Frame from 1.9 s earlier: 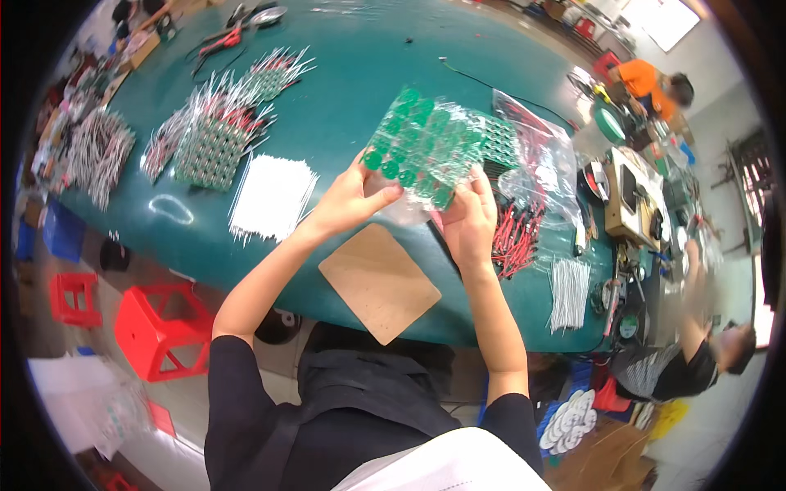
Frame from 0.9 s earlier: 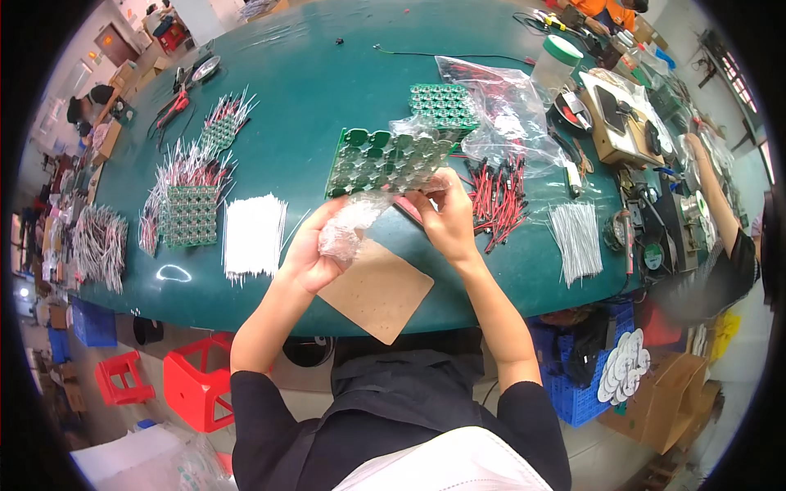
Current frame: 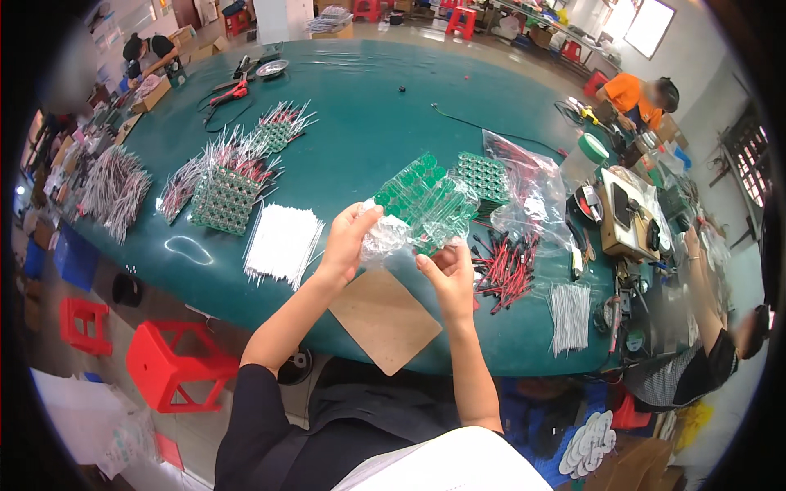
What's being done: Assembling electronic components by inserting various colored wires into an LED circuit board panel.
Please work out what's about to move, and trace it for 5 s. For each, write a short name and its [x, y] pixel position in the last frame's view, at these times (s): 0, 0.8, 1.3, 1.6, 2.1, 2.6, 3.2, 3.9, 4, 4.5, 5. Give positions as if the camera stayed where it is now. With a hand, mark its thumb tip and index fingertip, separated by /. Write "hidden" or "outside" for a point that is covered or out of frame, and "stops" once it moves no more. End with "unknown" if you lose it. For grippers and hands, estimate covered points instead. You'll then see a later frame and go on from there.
green LED circuit board panel: [424, 204] [445, 207] [457, 204] [446, 224] [473, 232] [482, 277] [501, 297] [470, 298] [454, 301] [404, 309] [404, 309]
clear plastic wrap: [399, 231] [407, 238] [414, 229] [411, 257] [403, 242] [360, 152] [324, 140] stops
brown cardboard sheet: [384, 319] [384, 319] [384, 319] [384, 319] [384, 319] [384, 319] [384, 319] [379, 315] [374, 320] [334, 168] [356, 184]
long red flat bar: [442, 268] [442, 268] [442, 268] [442, 268] [442, 268] [442, 268] [441, 265] [398, 184] stops
left hand: [378, 207]/[378, 211] [375, 206]/[371, 208] [379, 201]/[380, 198] [390, 239]/[396, 240] [372, 213]/[378, 217] [360, 157]/[355, 144] [444, 293]/[460, 275] [385, 383]/[409, 352] [383, 379]/[402, 356] [323, 190]/[343, 181] [394, 294]/[410, 281]
right hand: [423, 254]/[435, 240] [447, 254]/[448, 258] [461, 253]/[463, 253] [456, 266]/[462, 253] [465, 270]/[471, 273] [485, 311]/[488, 317] [505, 331]/[503, 335] [500, 311]/[497, 314] [496, 290]/[490, 296] [427, 260]/[436, 256] [431, 225]/[436, 224]

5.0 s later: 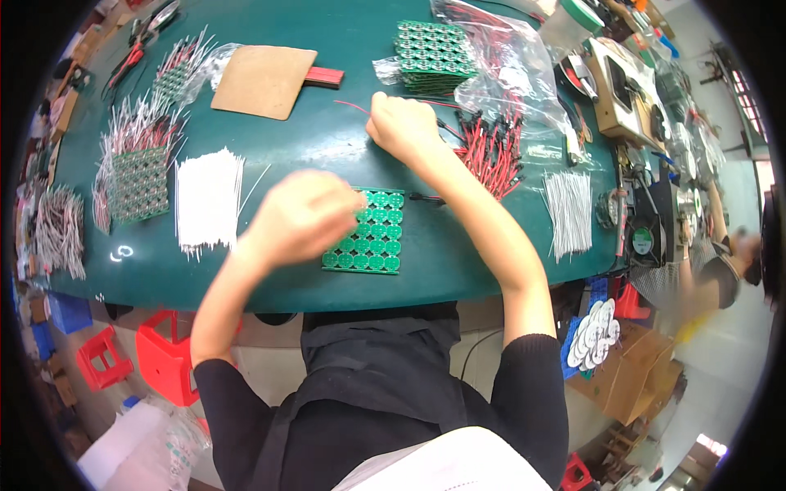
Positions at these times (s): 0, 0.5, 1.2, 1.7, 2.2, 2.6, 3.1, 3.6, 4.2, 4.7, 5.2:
green LED circuit board panel: [366, 231] [352, 232] [349, 250] stops
red wire with black connector: hidden hidden [335, 235] [275, 237] [282, 237] [286, 237] [290, 240] [296, 209] [287, 195] stops
red wire with black connector: hidden hidden [421, 229] [421, 229] [439, 210] [453, 204] [388, 199] [366, 215] [293, 242] [299, 236] [303, 206]
left hand: [343, 222]/[358, 202] [373, 288]/[396, 239] [361, 252]/[355, 236] [306, 231]/[301, 225] [305, 230]/[300, 225] [307, 228]/[304, 226] [307, 230]/[302, 229] [314, 223]/[297, 213] [331, 238]/[325, 230] [321, 227]/[316, 222] [327, 220]/[317, 217]
right hand: [378, 116]/[384, 113] [541, 166]/[540, 161] [374, 254]/[374, 248] [409, 233]/[400, 212] [459, 225]/[463, 223] [457, 218]/[451, 202] [397, 238]/[389, 230] [383, 257]/[376, 250] [403, 218]/[387, 199] [450, 174]/[450, 164] [482, 198]/[492, 193]

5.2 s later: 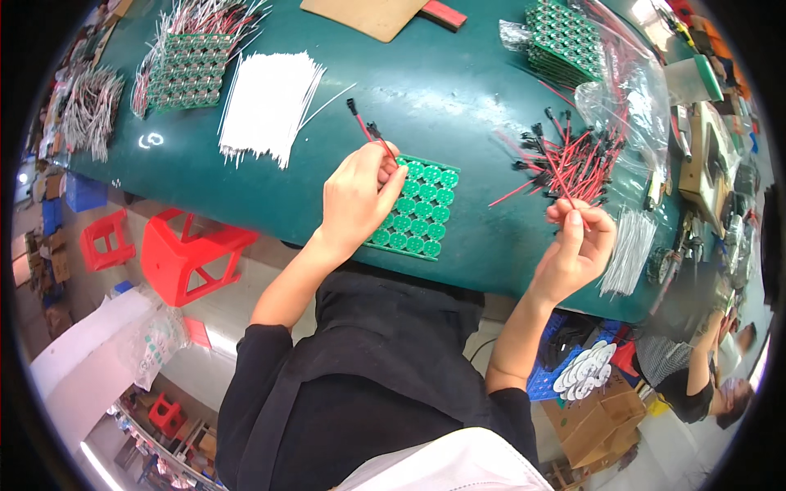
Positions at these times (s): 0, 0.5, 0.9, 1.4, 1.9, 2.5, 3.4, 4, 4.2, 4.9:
red wire with black connector: [383, 142] [403, 123] stops
red wire with black connector: [554, 169] [402, 179] [387, 165] [396, 163] [422, 127] stops
red wire with black connector: hidden hidden hidden [531, 156] [477, 218] [418, 163] [417, 174] [420, 178] [421, 178] [428, 130]
left hand: [401, 165]/[391, 158] [419, 197]/[422, 184] [407, 173]/[404, 166] [411, 170]/[407, 164] [417, 167]/[406, 153] [430, 176]/[426, 167] [427, 173]/[420, 169] [429, 172]/[419, 170] [430, 173]/[420, 171] [437, 167]/[424, 165]
right hand: [571, 209]/[583, 208] [438, 215]/[443, 205] [496, 182]/[496, 160] [534, 177]/[540, 172] [472, 218]/[474, 231] [532, 208]/[524, 184] [536, 193]/[543, 185] [562, 209]/[574, 206] [558, 216]/[567, 214] [629, 213]/[637, 197]

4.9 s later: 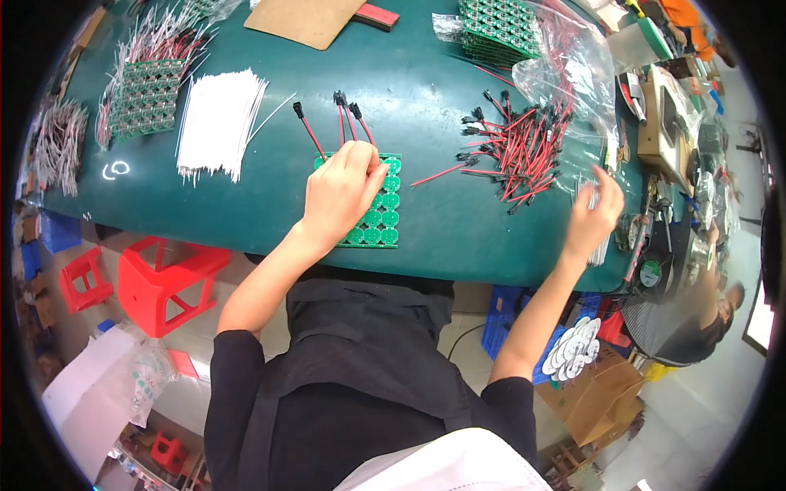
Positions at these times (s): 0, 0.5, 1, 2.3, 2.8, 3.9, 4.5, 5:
red wire with black connector: [445, 172] [437, 188] [385, 274] [373, 173] [393, 128] [422, 141] stops
bunch of white wires: hidden hidden hidden hidden hidden [203, 110] [224, 137] [302, 147]
bunch of grey wires: hidden hidden hidden hidden [602, 242] [604, 236] [528, 222] [473, 216]
left hand: [383, 163]/[370, 162] [397, 206]/[393, 193] [421, 225]/[410, 249] [390, 172]/[386, 165] [395, 165]/[381, 158] [228, 135]/[218, 136] [222, 137]/[229, 138] [293, 169]/[294, 159]
right hand: [589, 183]/[595, 167] [441, 197]/[450, 190] [421, 227]/[422, 215] [473, 202]/[474, 187] [605, 237]/[608, 237] [611, 236]/[613, 239] [505, 217]/[506, 209] [427, 209]/[431, 199]

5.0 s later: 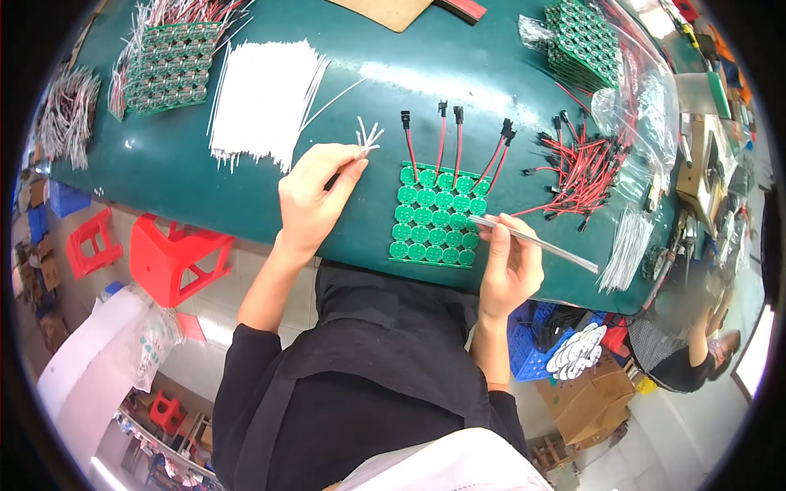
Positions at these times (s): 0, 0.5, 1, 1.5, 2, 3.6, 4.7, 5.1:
bunch of white wires: [366, 140] [367, 143] [367, 149] [364, 150] [415, 142] [380, 157] [401, 158] [439, 152]
bunch of grey wires: [536, 242] [466, 185] [462, 183] [468, 181] [483, 182] hidden [508, 183] [526, 179]
left hand: [354, 162]/[356, 153] [395, 180]/[392, 166] [393, 181]/[392, 167] [392, 180]/[391, 169] [403, 182]/[406, 160] [411, 184]/[405, 176] [433, 189]/[426, 182] [439, 189]/[436, 171]
right hand: [493, 226]/[498, 217] [429, 184]/[437, 178] [428, 185]/[436, 179] [429, 186]/[438, 171] [444, 185]/[453, 180] unknown

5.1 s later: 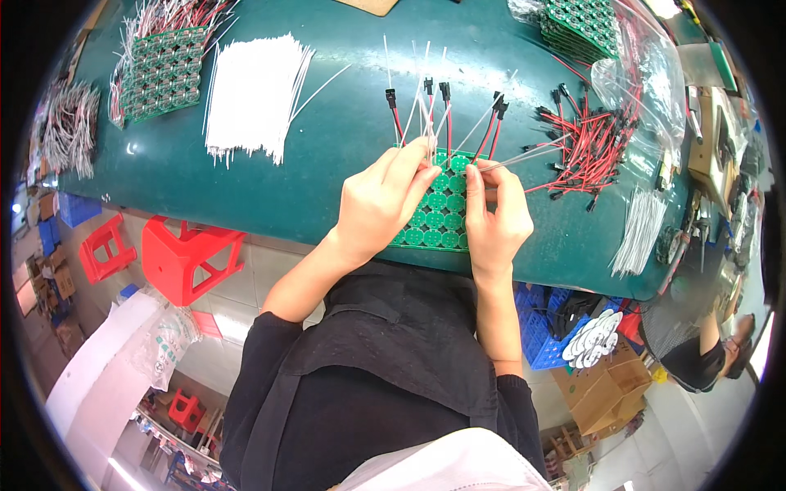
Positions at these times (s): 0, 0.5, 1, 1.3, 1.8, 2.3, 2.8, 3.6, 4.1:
bunch of white wires: [430, 133] [415, 154] [434, 156] [470, 127] [460, 154] [460, 152] [473, 112] hidden hidden
bunch of grey wires: [522, 155] [502, 148] [518, 161] [526, 163] [524, 162] [504, 147] [525, 114] stops
red wire with black connector: hidden hidden hidden hidden hidden hidden [590, 198] [463, 269] [440, 186]
left hand: [433, 170]/[428, 152] [443, 175]/[438, 162] [445, 171]/[441, 161] [452, 173]/[451, 150] [460, 176]/[457, 163] [463, 173]/[457, 162] [462, 179]/[464, 135] [448, 240]/[473, 235] [465, 193]/[472, 180]
right hand: [471, 169]/[482, 164] [462, 170]/[474, 163] [484, 173]/[494, 160] [488, 172]/[499, 164] [486, 170]/[497, 163] [489, 175]/[501, 162] [589, 199]/[596, 215] [469, 285]/[473, 294] [543, 192]/[540, 175]

